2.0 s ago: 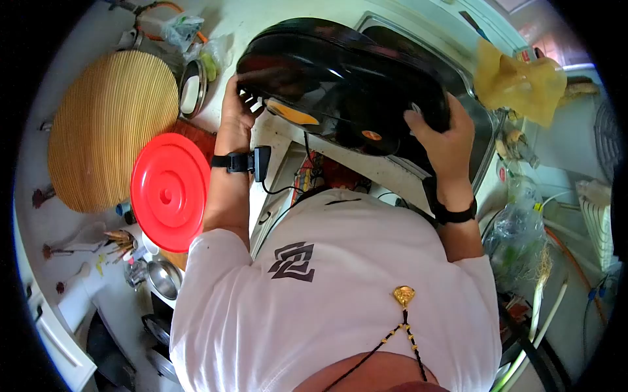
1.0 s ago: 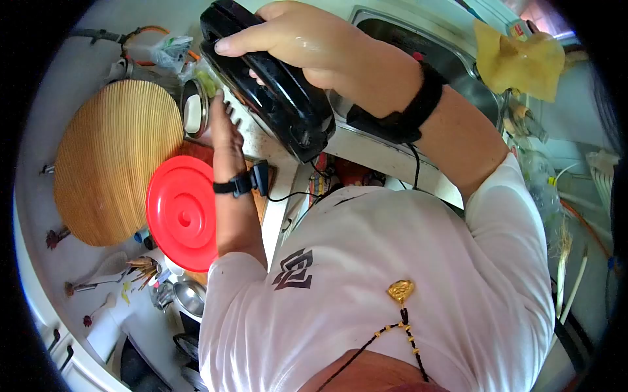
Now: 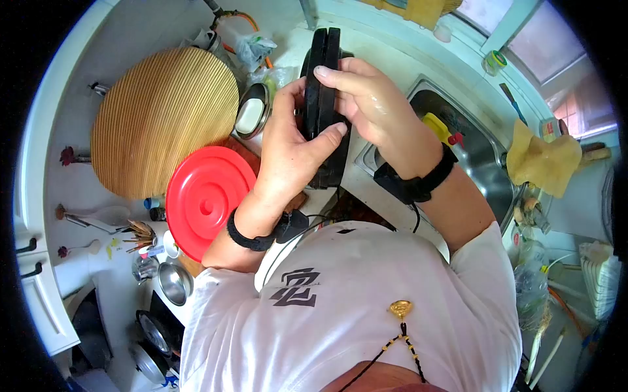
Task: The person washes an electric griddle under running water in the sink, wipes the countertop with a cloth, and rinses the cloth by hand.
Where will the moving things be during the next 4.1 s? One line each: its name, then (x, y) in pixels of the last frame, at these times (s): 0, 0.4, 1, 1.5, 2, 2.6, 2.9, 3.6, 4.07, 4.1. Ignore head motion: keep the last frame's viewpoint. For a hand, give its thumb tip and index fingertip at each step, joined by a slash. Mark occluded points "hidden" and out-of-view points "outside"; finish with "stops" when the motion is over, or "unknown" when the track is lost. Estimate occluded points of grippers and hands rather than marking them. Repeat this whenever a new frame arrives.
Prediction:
black electric griddle: (324, 103) (337, 121) (354, 166) (360, 170) (356, 132) (363, 116) (347, 115) stops
blue cleaning cloth: hidden (444, 219) (444, 219) (444, 219) (448, 207) (452, 191) (439, 221) (428, 208) (424, 207) (423, 207)
left hand: (339, 126)/(309, 83) (346, 160)/(331, 121) (341, 200)/(358, 177) (372, 186)/(349, 172) (335, 147)/(323, 144) (342, 127)/(328, 129) (316, 122)/(309, 129) (325, 126)/(318, 134) (322, 120)/(318, 139) (322, 119)/(319, 138)
right hand: (323, 68)/(317, 70) (353, 60)/(367, 50) (350, 110)/(348, 106) (371, 150)/(358, 131) (453, 207)/(455, 199) (462, 190)/(458, 187) (442, 206)/(439, 203) (425, 206)/(427, 203) stops

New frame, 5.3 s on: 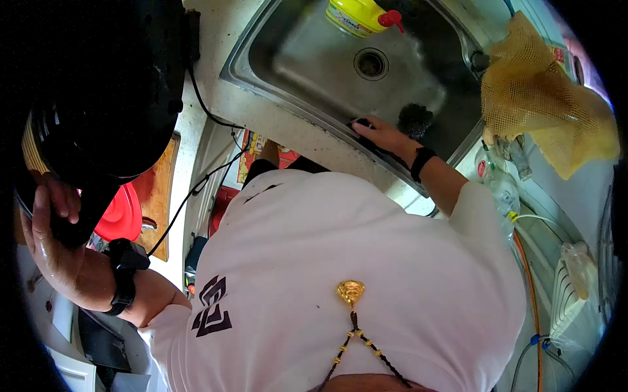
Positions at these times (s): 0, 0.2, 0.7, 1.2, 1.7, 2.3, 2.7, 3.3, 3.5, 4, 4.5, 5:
black electric griddle: (100, 103) (104, 105) (104, 108) (101, 104) hidden hidden hidden (31, 263) (32, 250) (25, 218) (28, 193) (27, 201)
blue cleaning cloth: (364, 130) (352, 119) (344, 107) (343, 106) (351, 115) (342, 57) outside (166, 73) (166, 72) (166, 78) (172, 1) (184, 24)
left hand: (46, 193)/(62, 201) (49, 196)/(56, 177) (46, 198)/(52, 175) (40, 190)/(55, 205) (31, 205)/(38, 155) unknown
right hand: (356, 127)/(357, 130) (341, 117)/(348, 115) (338, 110)/(345, 112) (336, 110)/(345, 111) (340, 115)/(350, 102) (348, 33)/(364, 45) unknown

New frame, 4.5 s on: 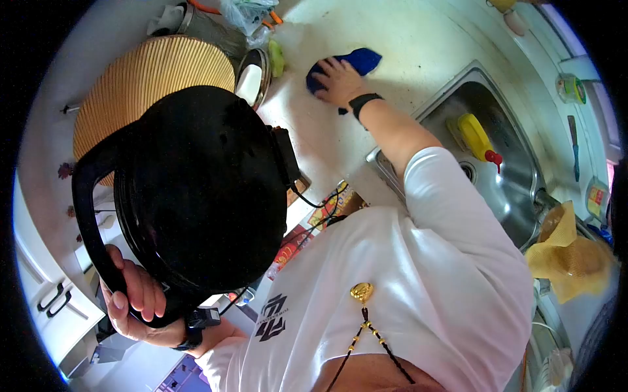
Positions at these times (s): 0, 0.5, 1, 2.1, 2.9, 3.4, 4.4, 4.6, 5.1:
black electric griddle: (194, 194) (201, 207) (228, 187) (228, 208) (229, 201) (227, 224) (250, 208) stops
blue cleaning cloth: (345, 68) (363, 107) (385, 90) (399, 155) (404, 105) (381, 161) (360, 189) (403, 234) (385, 227)
left hand: (113, 291)/(113, 255) (132, 285)/(134, 244) (147, 254)/(152, 215) (157, 257)/(163, 214) (153, 252)/(160, 216) (164, 253)/(171, 220) (160, 240)/(168, 216) (165, 247)/(172, 221) (163, 238)/(174, 211)
right hand: (318, 92)/(316, 73) (345, 124)/(346, 113) (377, 107)/(370, 92) (409, 165)/(403, 151) (407, 115)/(400, 106) (382, 166)/(388, 151) (363, 203)/(360, 195) (410, 248)/(407, 239) (391, 237)/(388, 231)

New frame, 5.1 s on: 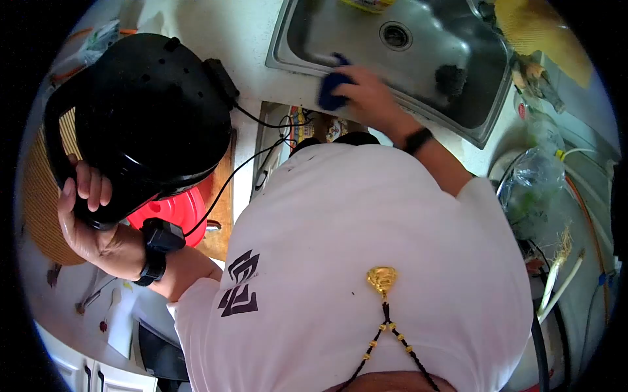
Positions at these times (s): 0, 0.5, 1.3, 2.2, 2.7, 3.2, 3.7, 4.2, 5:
black electric griddle: (147, 120) (137, 121) (95, 122) (96, 111) (86, 121) (106, 100) (102, 100) (110, 97) (130, 92)
blue cleaning cloth: (334, 89) (351, 58) (181, 21) outside outside outside outside outside outside
left hand: (70, 187)/(76, 156) (69, 187)/(76, 155) (65, 199)/(68, 181) (67, 193)/(72, 179) (66, 194)/(69, 178) (65, 187)/(71, 172) stops
right hand: (349, 98)/(339, 91) (364, 68)/(359, 60) (193, 24)/(185, 23) outside outside (163, 12)/(161, 15) outside outside outside

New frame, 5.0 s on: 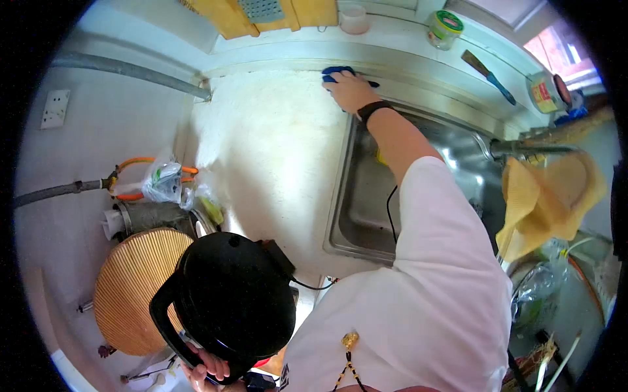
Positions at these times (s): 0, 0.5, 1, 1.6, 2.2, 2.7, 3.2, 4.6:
black electric griddle: (232, 299) (235, 312) (241, 307) (238, 305) (230, 321) (217, 313) (219, 316) (228, 335)
blue cleaning cloth: (342, 75) (441, 101) (474, 115) (342, 90) (333, 207) (296, 113) (302, 218) (324, 213)
right hand: (336, 91)/(328, 85) (433, 109)/(431, 100) (456, 112)/(469, 108) (341, 105)/(336, 101) (338, 204)/(326, 195) (283, 125)/(292, 98) (291, 245)/(280, 233) (331, 220)/(324, 214)

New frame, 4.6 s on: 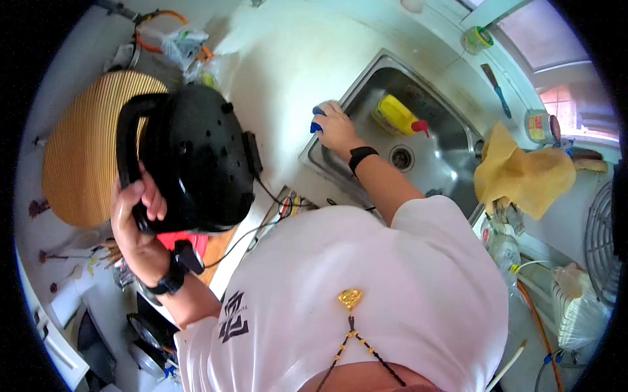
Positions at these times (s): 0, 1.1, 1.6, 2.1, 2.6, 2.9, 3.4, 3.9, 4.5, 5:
black electric griddle: (191, 159) (202, 174) (201, 168) (197, 170) (184, 192) (184, 193) (196, 180) (213, 178) (307, 115) (306, 97)
blue cleaning cloth: (319, 120) (353, 172) (353, 168) (354, 171) (301, 115) (292, 167) (419, 215) (397, 206) (436, 200) (478, 195)
left hand: (136, 183)/(142, 165) (137, 185)/(148, 164) (136, 186)/(145, 163) (141, 182)/(152, 163) (138, 187)/(148, 171) (137, 187)/(147, 172) (133, 185)/(142, 170) (184, 163)/(182, 152) (359, 157)/(346, 135) (348, 139)/(341, 121)
right hand: (323, 129)/(319, 121) (345, 172)/(351, 169) (346, 170)/(352, 169) (345, 171)/(350, 168) (294, 125)/(298, 115) (296, 185)/(291, 179) (421, 210)/(422, 202) (400, 198)/(403, 194) (445, 190)/(445, 183) (484, 184)/(490, 178)

